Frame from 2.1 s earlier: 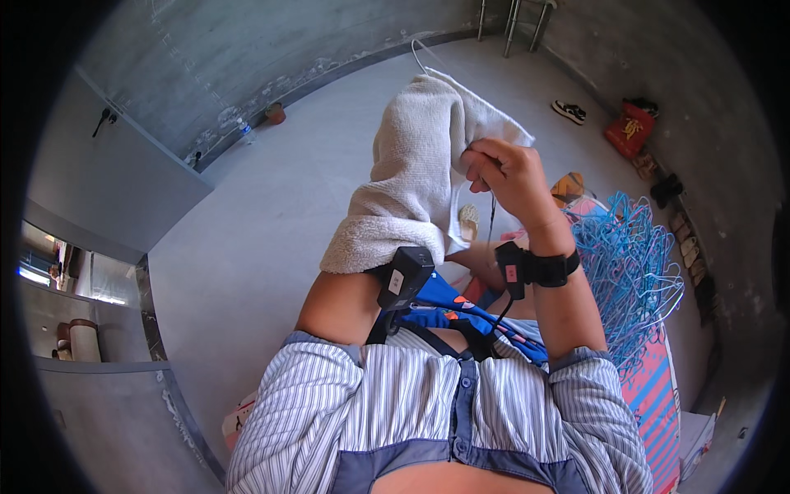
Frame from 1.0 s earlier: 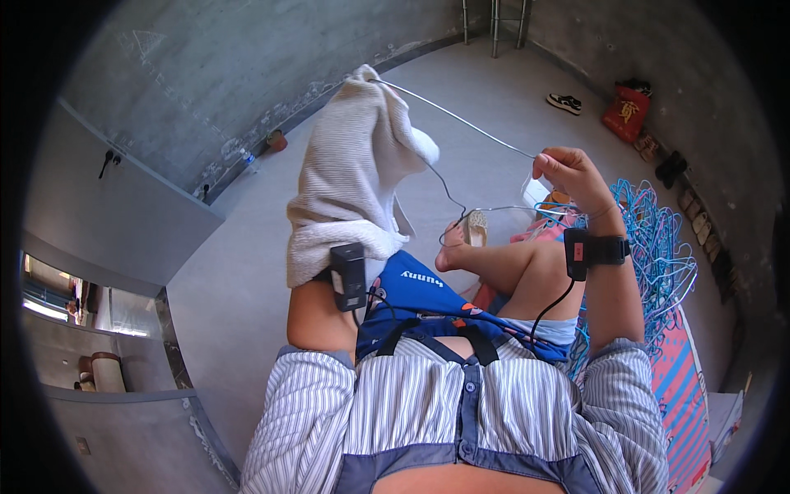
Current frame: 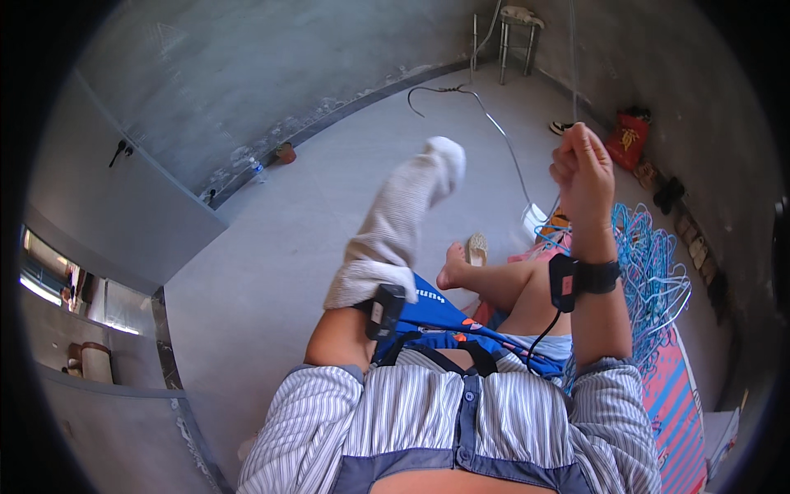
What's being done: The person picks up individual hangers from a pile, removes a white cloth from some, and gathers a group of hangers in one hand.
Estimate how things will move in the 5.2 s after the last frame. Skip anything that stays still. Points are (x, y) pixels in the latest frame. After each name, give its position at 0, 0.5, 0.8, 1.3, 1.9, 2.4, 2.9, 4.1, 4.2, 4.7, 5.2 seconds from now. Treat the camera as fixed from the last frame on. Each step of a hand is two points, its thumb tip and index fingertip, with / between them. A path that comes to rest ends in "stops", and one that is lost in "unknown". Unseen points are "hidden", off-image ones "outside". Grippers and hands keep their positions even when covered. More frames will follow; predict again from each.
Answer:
white towel: (395, 222) (426, 200) (378, 219) (391, 231) (406, 217) (408, 222) (388, 229) (410, 255) (399, 255) (398, 217) (363, 227)
white wire hanger: (528, 123) (494, 135) (546, 116) (518, 139) (537, 131) (574, 153) (686, 275) (636, 356) (636, 356) hidden hidden
purple hanger: hidden hidden hidden hidden hidden hidden (649, 417) (606, 488) (632, 472) (754, 223) (410, 95)
left hand: (443, 152)/(450, 157) (447, 138)/(463, 142) (403, 149)/(416, 148) (446, 176)/(451, 183) (418, 138)/(434, 160) (425, 158)/(436, 183) (439, 189)/(424, 179) (433, 211)/(416, 199) (422, 210)/(405, 200) (418, 137)/(440, 149) (384, 126)/(401, 127)
right hand: (578, 128)/(568, 151) (545, 143)/(542, 172) (604, 151)/(598, 179) (591, 152)/(586, 177) (592, 155)/(580, 177) (623, 172)/(608, 187) (678, 294)/(671, 294) (596, 474)/(591, 475) (623, 458)/(617, 455) (727, 279)/(731, 261) (526, 166)/(522, 153)

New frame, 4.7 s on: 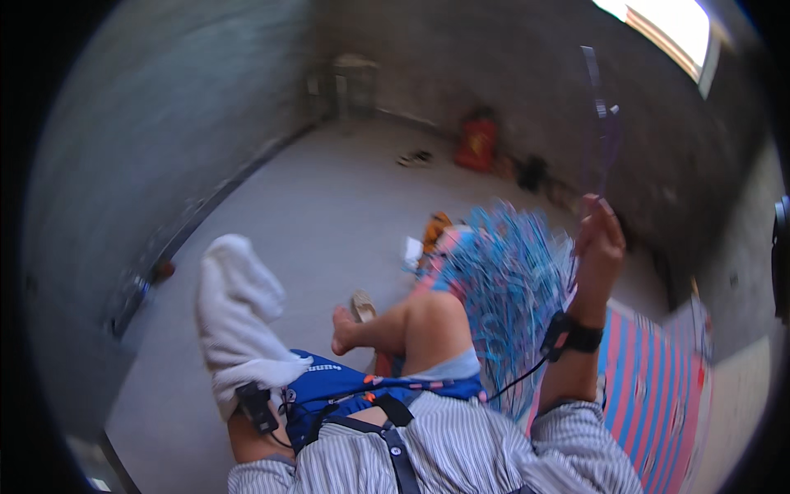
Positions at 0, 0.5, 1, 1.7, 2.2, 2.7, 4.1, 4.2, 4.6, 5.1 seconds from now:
white towel: (241, 321) (224, 337) (213, 345) (256, 322) (253, 342) (238, 334) (243, 345) (238, 344) (216, 362) (231, 350)
purple hanger: (599, 154) (167, 249) (202, 235) (251, 312) (262, 314) (233, 319) (298, 339) (298, 334) (248, 352) (239, 344)
left hand: (231, 244)/(254, 245) (204, 242)/(219, 236) (195, 270)/(218, 271) (281, 294)/(272, 257) (278, 318)/(269, 289) (266, 289)/(253, 255) (262, 297)/(258, 294) (254, 292)/(256, 286) (220, 287)/(228, 283) (219, 281)/(229, 281)
right hand: (599, 216)/(594, 199) (340, 225)/(331, 215) (351, 240)/(345, 229) (342, 317)/(320, 315) (364, 273)/(345, 271) (361, 279)/(357, 274) (425, 300)/(417, 283) (422, 303)/(406, 275) (432, 272)/(393, 221) (398, 264)/(374, 218)

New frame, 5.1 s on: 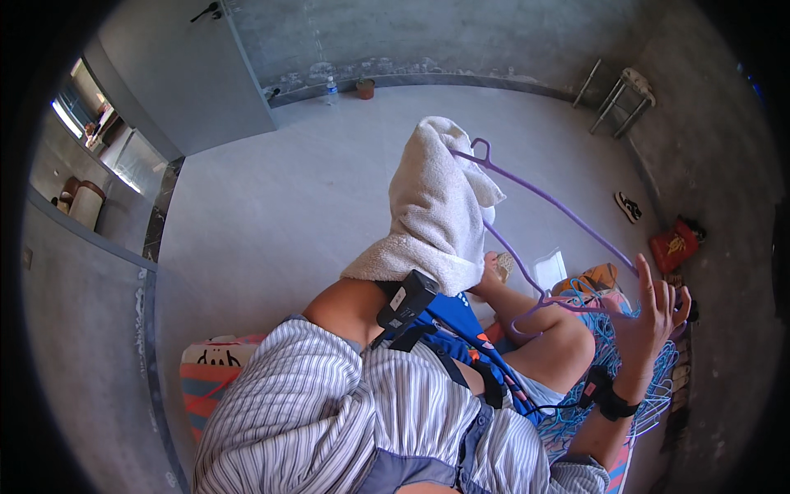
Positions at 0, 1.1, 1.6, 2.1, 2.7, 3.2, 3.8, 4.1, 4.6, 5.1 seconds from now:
white towel: (432, 210) (436, 203) (468, 226) (462, 207) (530, 221) (511, 174) (487, 215) (489, 246) (433, 188) (462, 198)
purple hanger: (555, 247) (561, 222) (576, 183) (648, 177) (624, 165) (603, 168) (625, 138) (613, 269) (605, 263) (596, 275)
left hand: (488, 151)/(494, 160) (517, 168)/(504, 175) (521, 187)/(519, 198) (508, 143)/(520, 165) (584, 166)/(592, 196) (568, 89)/(575, 117) (554, 218)/(561, 196) (543, 254)/(555, 236) (494, 114)/(495, 106) (513, 169)/(521, 160)
right hand: (612, 296)/(644, 252) (624, 295)/(666, 259) (614, 276)/(671, 233) (635, 264)/(672, 234) (626, 262)/(563, 259) (620, 269)/(551, 277) (613, 263)/(625, 247) (627, 254)/(635, 244) (640, 269)/(644, 262) (641, 276)/(645, 273)

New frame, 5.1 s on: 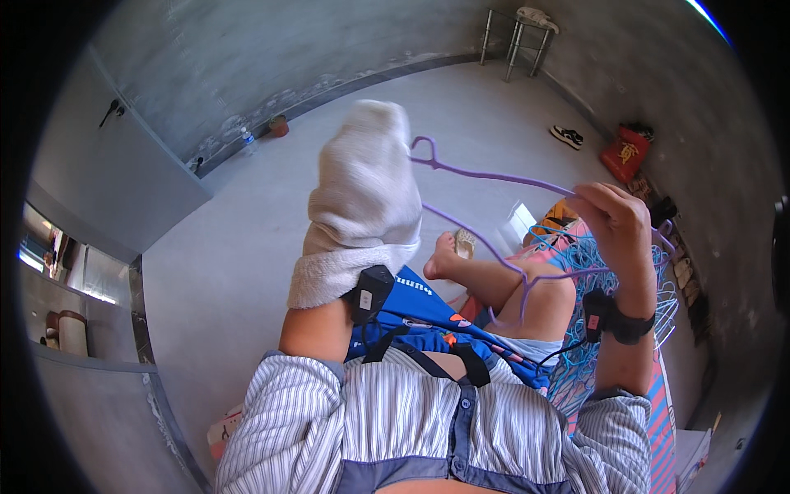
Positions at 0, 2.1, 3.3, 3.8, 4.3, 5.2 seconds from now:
white towel: (360, 204) (364, 213) (389, 244) (415, 197) (406, 225) (343, 199)
purple hanger: (525, 220) (685, 235) (646, 326) stops
blue hanger: hidden hidden (581, 451) (754, 311) (448, 64) (413, 106)
left hand: (398, 156)/(403, 144) (407, 173)/(407, 174) (418, 195)/(410, 199) (437, 188)/(418, 170) (457, 146)/(472, 166) (334, 96)/(362, 100)
right hand: (578, 200)/(582, 195) (679, 268)/(671, 255) (560, 458)/(556, 468) (738, 371)/(745, 352) (518, 129)/(496, 112) (528, 170)/(506, 159)

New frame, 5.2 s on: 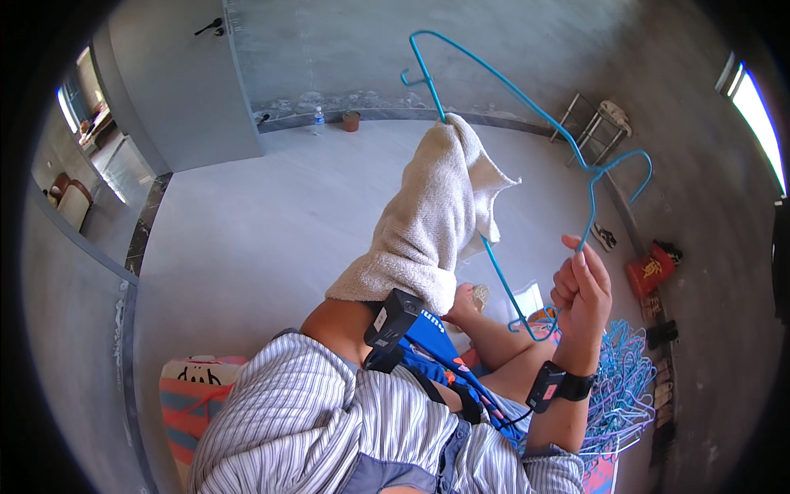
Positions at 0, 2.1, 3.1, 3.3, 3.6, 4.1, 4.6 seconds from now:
white towel: (430, 220) (419, 238) (397, 227) (398, 224) (400, 226) (391, 216) (402, 223)
blue hanger: (518, 173) (545, 186) (583, 194) (558, 192) (556, 204) (498, 239) (646, 283)
left hand: (464, 134)/(480, 147) (442, 160)/(443, 168) (435, 159)/(445, 167) (448, 141)/(451, 147) (448, 150)/(445, 170) (456, 172)/(450, 164) (454, 186)/(449, 173)
right hand: (581, 261)/(567, 246) (594, 266)/(590, 252) (565, 299)/(562, 298) (553, 302)/(549, 300) (562, 319)/(559, 316) (544, 342)/(538, 341) (630, 374)/(635, 356)

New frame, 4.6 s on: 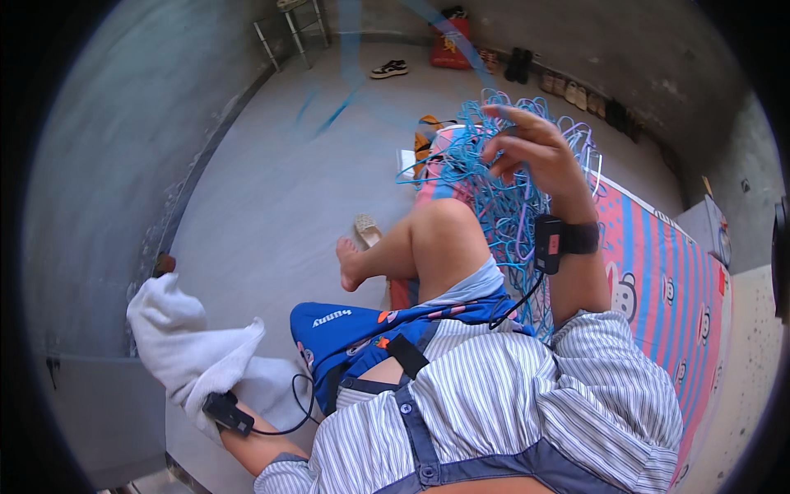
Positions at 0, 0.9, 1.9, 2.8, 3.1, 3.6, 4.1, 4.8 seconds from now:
white towel: (197, 352) (208, 335) (236, 247) (251, 214) (295, 200) (282, 251) (257, 265) (363, 187)
left hand: (175, 288)/(169, 278) (228, 277)/(208, 261) (284, 299)/(284, 277) (212, 293)/(231, 222) (222, 266)/(244, 223) (251, 248)/(236, 227) (232, 263)/(236, 239) (316, 315)/(307, 305)
right hand: (504, 143)/(488, 123) (582, 214)/(588, 210) (232, 135)/(221, 111) (277, 105)/(266, 85) (337, 95)/(329, 80) (287, 225)/(275, 203) (278, 280)/(252, 213) (372, 172)/(366, 176)

